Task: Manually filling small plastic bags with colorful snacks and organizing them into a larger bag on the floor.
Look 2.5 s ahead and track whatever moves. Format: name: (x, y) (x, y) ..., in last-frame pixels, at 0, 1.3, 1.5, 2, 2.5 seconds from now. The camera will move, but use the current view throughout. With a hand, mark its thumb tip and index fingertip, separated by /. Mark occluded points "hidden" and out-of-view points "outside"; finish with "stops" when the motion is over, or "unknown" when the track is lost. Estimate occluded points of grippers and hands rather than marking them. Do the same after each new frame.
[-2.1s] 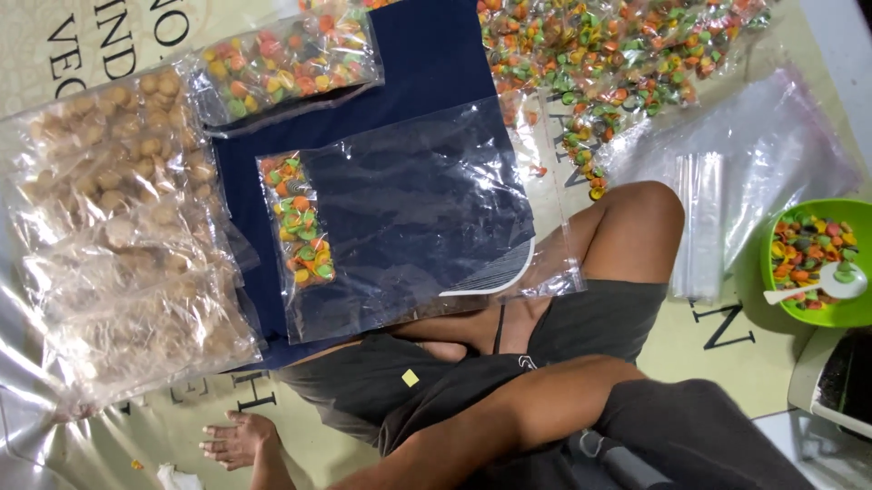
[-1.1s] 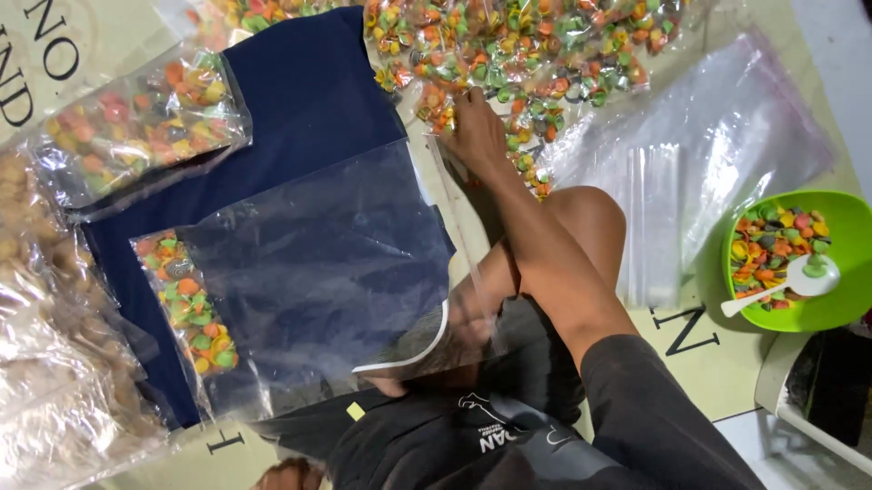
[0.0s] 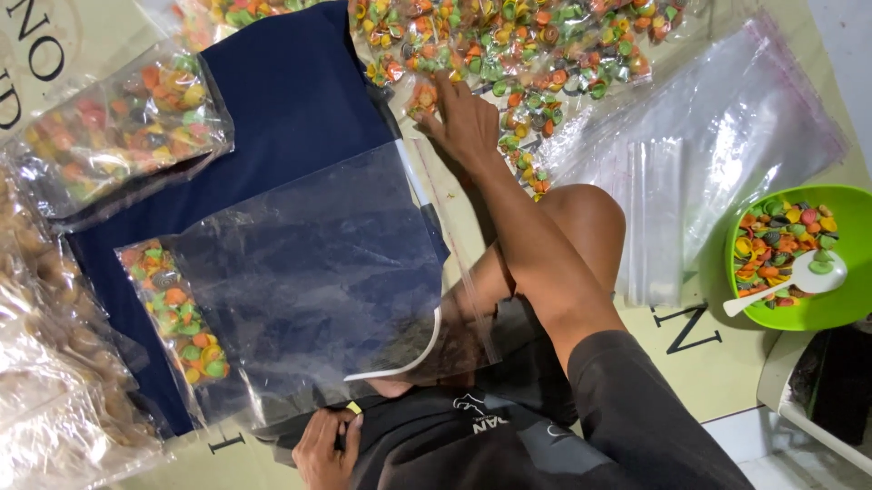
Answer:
small packet of mostly orange snacks: (424, 98) (446, 214) (406, 260) (346, 164) (359, 133)
left hand: (355, 419)/(351, 426) (397, 483)/(417, 442) (406, 316)/(350, 219) (376, 156)/(366, 124) (380, 130)/(384, 108)
right hand: (410, 116)/(437, 68) (469, 233)/(471, 103) (451, 253)/(442, 100) (398, 192)/outside (403, 128)/(403, 106)

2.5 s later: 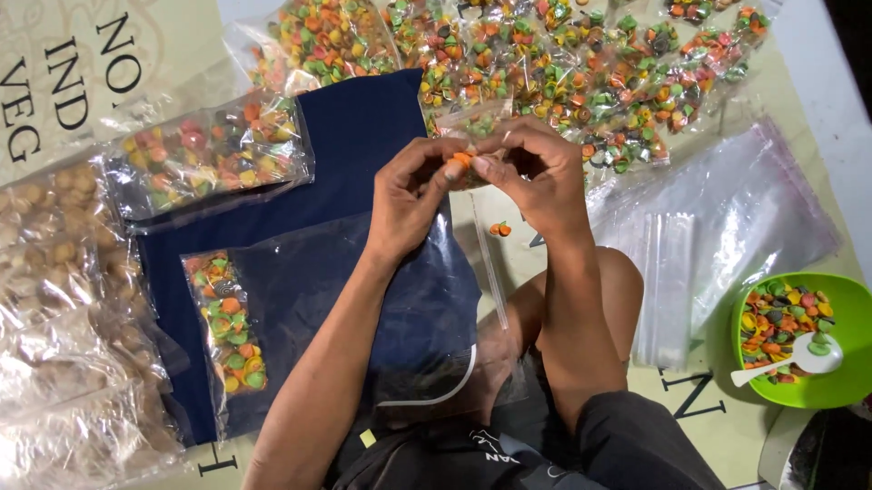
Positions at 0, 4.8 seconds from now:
small packet of mostly orange snacks: (465, 161) (556, 263)
left hand: (461, 164)/(465, 146) outside
right hand: (475, 164)/(478, 147) (579, 255)/(572, 251)

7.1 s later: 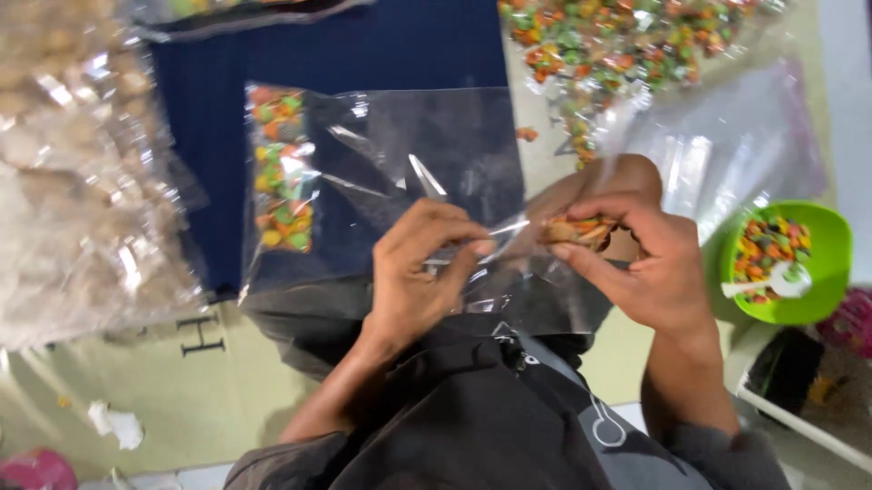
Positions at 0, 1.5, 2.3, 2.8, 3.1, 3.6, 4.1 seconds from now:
large clear plastic bag with a row of snack packets: (402, 204) (337, 206) (314, 217) (333, 215) (334, 214) (348, 209) (408, 181)
small packet of mostly orange snacks: (575, 231) (425, 230) (331, 229) (282, 268) (267, 260) (256, 271) (292, 259)
left hand: (486, 250)/(484, 235) (504, 237)/(501, 227) (488, 259)/(486, 238) (498, 264)/(498, 236) (490, 259)/(488, 253) (507, 251)/(506, 243) (350, 203)/(335, 167)
right hand: (563, 254)/(578, 215) (443, 227)/(424, 216) (344, 237)/(330, 213) (326, 265)/(306, 265) (324, 250)/(300, 255) (324, 278)/(271, 276) (379, 252)/(366, 228)

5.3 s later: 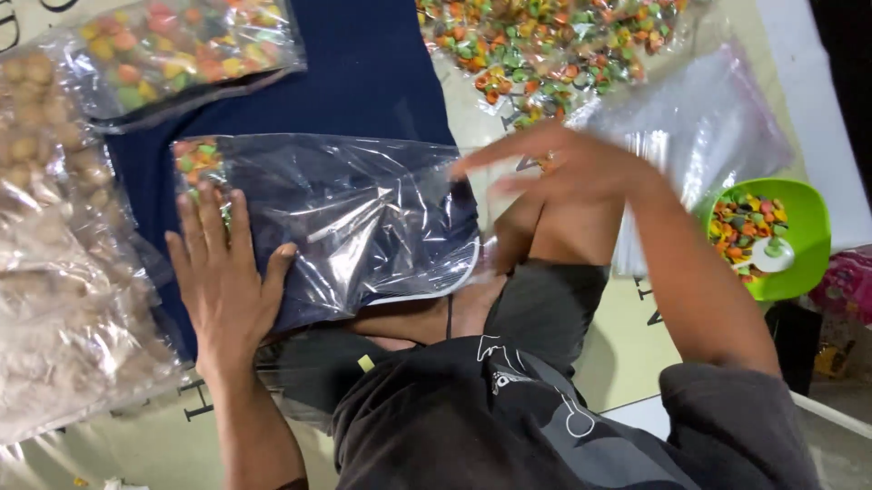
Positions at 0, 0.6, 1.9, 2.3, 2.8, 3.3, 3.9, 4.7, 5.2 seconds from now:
large clear plastic bag with a row of snack packets: (334, 229) (333, 173) stops
small packet of yellow and mixed snacks: hidden hidden hidden (538, 167) (538, 167) (529, 164) (522, 155) (521, 142) (522, 139)
left hand: (290, 244)/(235, 194) (302, 235)/(246, 184) (300, 231)/(248, 185) (300, 231)/(245, 186) (298, 232)/(246, 185) (288, 228)/(242, 187) (551, 102)/(551, 101) (528, 106)/(497, 122) (502, 127)/(512, 116)
right hand: (503, 193)/(467, 170) (501, 168)/(496, 159) (542, 161)/(539, 145) (553, 165)/(552, 126) (538, 172)/(524, 132) (540, 142)/(539, 121) (525, 183)/(538, 146) (528, 158)/(536, 124) (522, 149)/(527, 138)

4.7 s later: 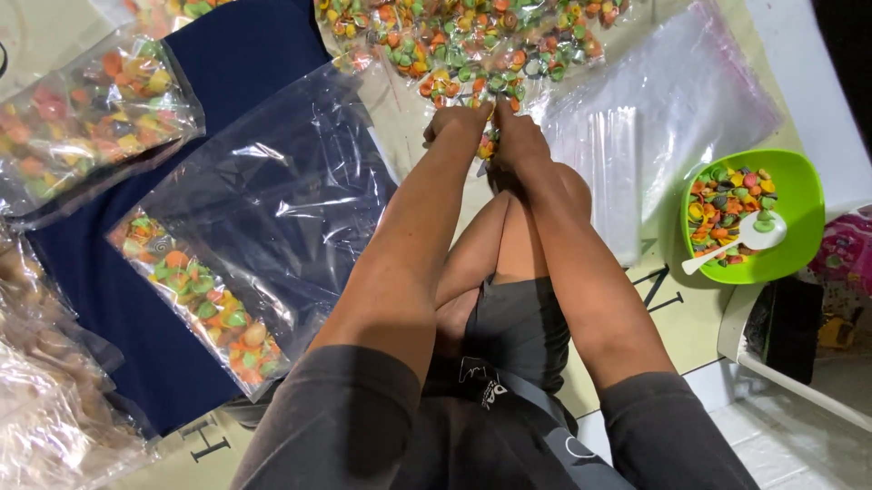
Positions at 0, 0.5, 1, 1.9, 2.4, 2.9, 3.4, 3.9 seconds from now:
small packet of yellow and mixed snacks: (486, 144) (489, 139) (486, 140) (533, 115) (493, 145) (456, 215) (396, 330) (314, 367)
left hand: (493, 100)/(465, 119) (467, 128)/(478, 113) (471, 140)/(478, 113) (521, 145)/(525, 130) (534, 100)/(535, 97) unknown
right hand: (496, 162)/(499, 123) (493, 148)/(498, 134) (496, 133)/(493, 127) (533, 108)/(537, 111) (544, 114)/(540, 103) (589, 204)/(571, 138) (428, 295)/(436, 258) (380, 316)/(381, 311)

